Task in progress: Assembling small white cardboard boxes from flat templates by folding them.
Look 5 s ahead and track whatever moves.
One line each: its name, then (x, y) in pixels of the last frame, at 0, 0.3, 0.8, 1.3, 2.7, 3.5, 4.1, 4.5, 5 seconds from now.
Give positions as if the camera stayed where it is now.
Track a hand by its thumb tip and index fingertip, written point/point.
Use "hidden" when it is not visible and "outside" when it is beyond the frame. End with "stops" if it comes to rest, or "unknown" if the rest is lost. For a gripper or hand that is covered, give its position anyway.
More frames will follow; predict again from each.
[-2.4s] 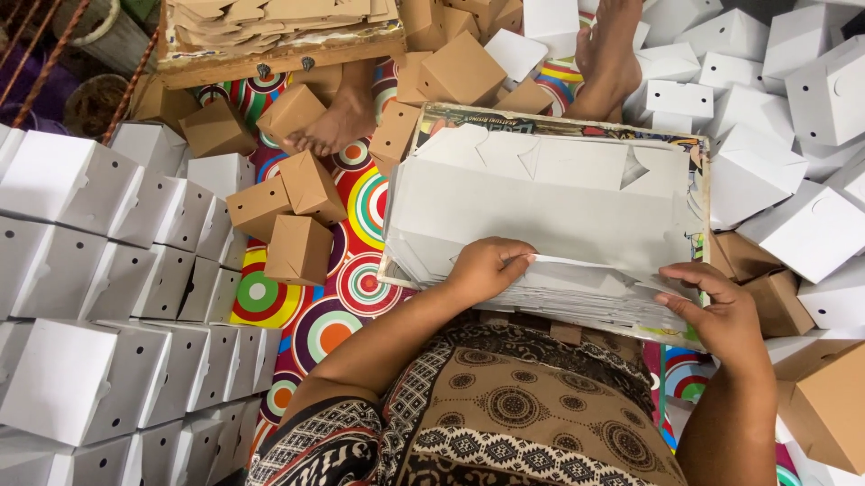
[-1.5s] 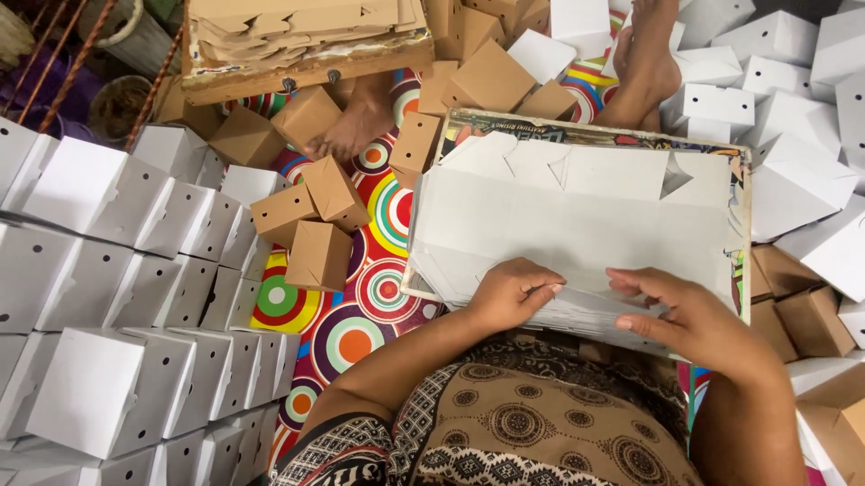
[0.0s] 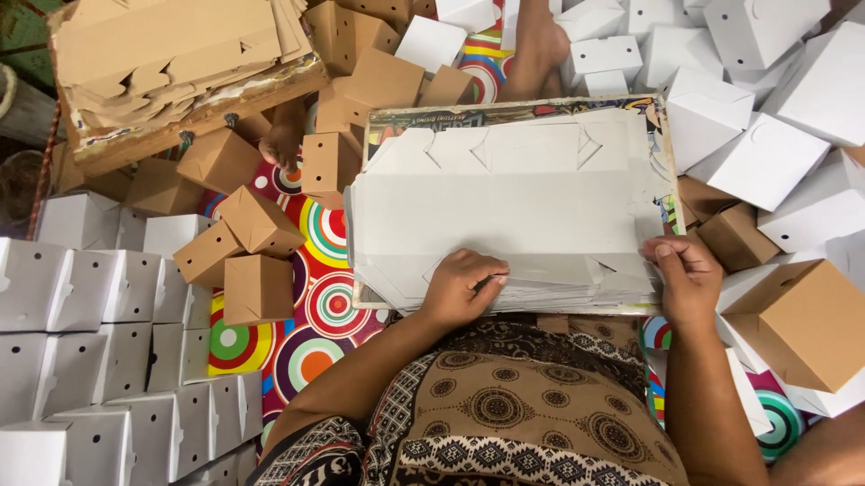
white cardboard box template: (507, 209) (508, 205) (504, 204) (506, 208) (499, 201) (490, 182) (512, 195) (512, 193) (551, 211)
left hand: (502, 278)/(506, 272) (504, 281)/(507, 272) (489, 258)/(495, 254) (477, 239)/(484, 239) (512, 237)/(521, 238) (486, 198)/(480, 198) (514, 226)/(503, 205) (533, 247)/(510, 205) (544, 305)/(563, 255)
right hand: (663, 251)/(655, 247) (675, 266)/(664, 257) (670, 319)/(669, 265) (652, 257)/(668, 233) (558, 238)/(562, 227) (545, 242)/(538, 241) (573, 234)/(557, 235) (566, 227)/(554, 224) (617, 169)/(607, 164)

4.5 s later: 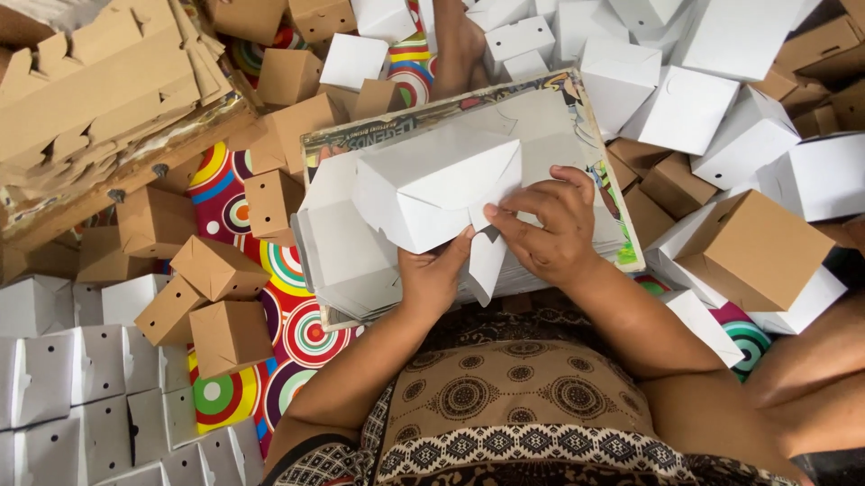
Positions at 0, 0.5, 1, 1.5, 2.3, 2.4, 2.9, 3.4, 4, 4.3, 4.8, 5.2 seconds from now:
white cardboard box template: (443, 189) (475, 199) (465, 191) (487, 156) (499, 179) (499, 176) (492, 173) (461, 178) (441, 157) (420, 157) (431, 176) (443, 176)
left hand: (478, 236)/(449, 200) (491, 289)/(497, 238) (421, 263)/(438, 239) (458, 234)/(465, 228) (482, 231)/(488, 235) (472, 225)/(480, 228) (493, 222)/(490, 230) (514, 233)/(502, 216) (431, 159)/(424, 153) (416, 174)/(401, 180) (439, 187)/(429, 189) (445, 193)/(433, 176)
right hand: (496, 211)/(483, 210) (533, 146)/(524, 143) (524, 147)/(512, 155) (623, 135)/(616, 125) (556, 217)/(556, 202) (558, 209)/(561, 197) (533, 203)/(537, 198) (528, 219)/(510, 217) (482, 233)/(522, 181) (474, 227)/(467, 216) (487, 219)/(475, 216) (500, 226)/(486, 222)

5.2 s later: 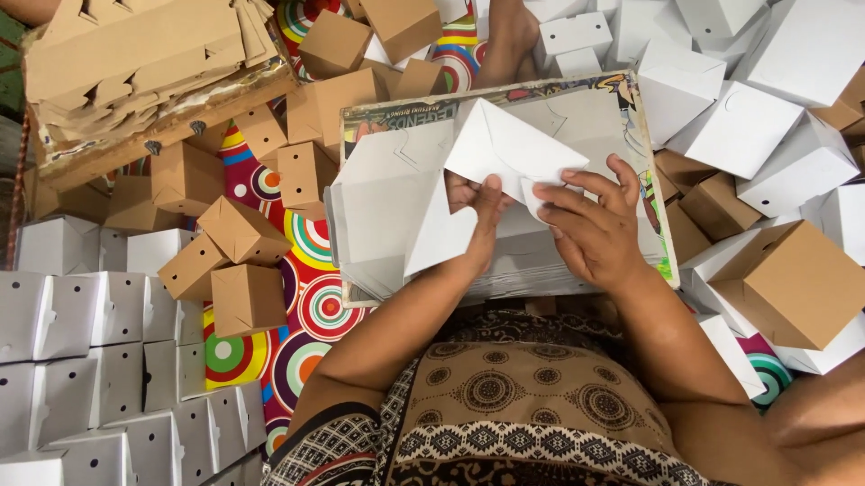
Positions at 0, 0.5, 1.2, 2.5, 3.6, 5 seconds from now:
white cardboard box template: (493, 162) (494, 169) (497, 174) (535, 202) stops
left hand: (493, 180)/(481, 162) (506, 190)/(504, 185) (509, 189)/(514, 199) (464, 211)/(439, 165) (478, 213)/(475, 199) (507, 236)/(488, 164)
right hand: (550, 219)/(534, 213) (555, 215)/(543, 207) (541, 219)/(535, 212) (616, 187)/(634, 159) (599, 170)/(590, 174) (581, 209)/(591, 150)

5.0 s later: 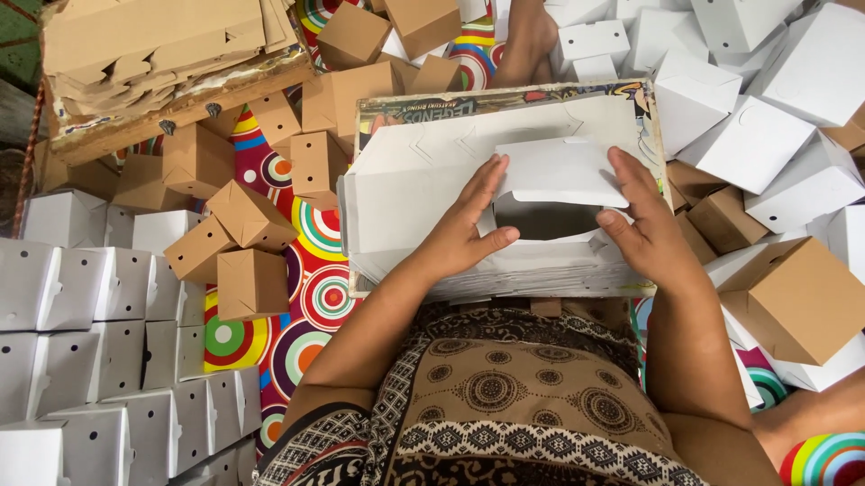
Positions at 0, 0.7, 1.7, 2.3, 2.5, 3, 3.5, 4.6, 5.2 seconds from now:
white cardboard box template: (554, 192) (548, 179) (570, 148) hidden hidden hidden hidden hidden hidden
white cardboard box template: (453, 182) (453, 182) (453, 182) (453, 182) (453, 182) (545, 179) (546, 177) (548, 150) (491, 165)
left hand: (521, 230)/(506, 156) (511, 222)/(514, 193) (507, 223)/(502, 175) (523, 279)/(531, 244) (527, 272)/(530, 242) (528, 262)/(530, 240) (520, 219)/(522, 220) (532, 183)/(536, 182) (466, 151)/(469, 146)
right hand: (597, 207)/(611, 148) (574, 224)/(568, 193) (641, 167)/(635, 148) (668, 213)/(666, 195) (641, 265)/(637, 239) (652, 219)/(651, 219) (643, 214)/(659, 192) (575, 229)/(570, 222) (506, 240)/(517, 220)

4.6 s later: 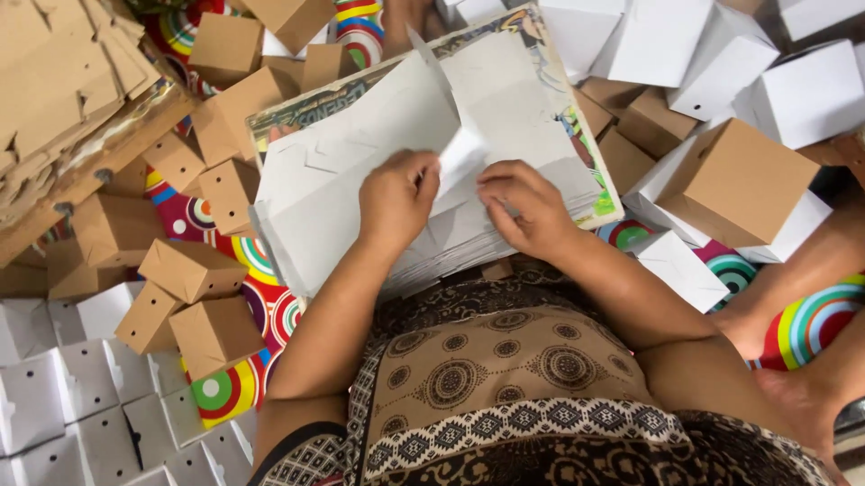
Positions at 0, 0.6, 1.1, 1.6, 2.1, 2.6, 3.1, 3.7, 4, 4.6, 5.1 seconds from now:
white cardboard box template: (399, 142) (371, 164) (383, 164) (392, 171) (453, 151) (464, 159) (454, 162) (460, 141) (444, 150) (373, 157) (344, 189)
left hand: (428, 165)/(434, 162) (341, 160)/(344, 153) (376, 177)/(373, 177) (432, 199)/(427, 189) (398, 249)/(406, 210) (387, 228)/(392, 217) (399, 221)/(398, 222) (406, 209)/(424, 205) (432, 189)/(437, 201) (423, 181)/(423, 169) (349, 158)/(346, 148)
right hand: (486, 197)/(478, 192) (416, 235)/(415, 214) (432, 212)/(424, 217) (439, 189)/(433, 181) (496, 82)/(499, 75) (515, 73)/(516, 81) (491, 260)/(482, 245) (523, 160)/(527, 159) (479, 177)/(485, 173) (455, 189)/(441, 169) (427, 223)/(430, 186)

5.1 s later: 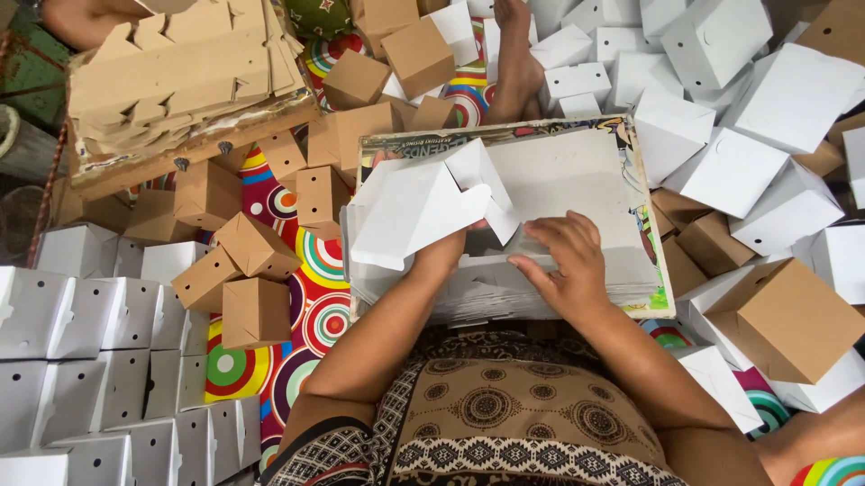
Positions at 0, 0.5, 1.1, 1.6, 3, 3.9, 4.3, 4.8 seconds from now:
white cardboard box template: (439, 203) (453, 181) (459, 199) (459, 207) (507, 222) (499, 225) stops
left hand: (466, 176)/(461, 169) (454, 196)/(449, 198) (476, 213)/(469, 213) (500, 221)/(491, 225) (471, 234)/(447, 195) (448, 226)/(443, 208) (448, 228)/(444, 208) (452, 243)/(450, 219)
right hand: (511, 253)/(527, 221) (494, 236)/(509, 205) (513, 219)/(502, 214) (505, 221)/(500, 200) (555, 210)/(546, 206) (549, 227)/(544, 214) (547, 231)/(543, 223) (547, 234)/(544, 222)

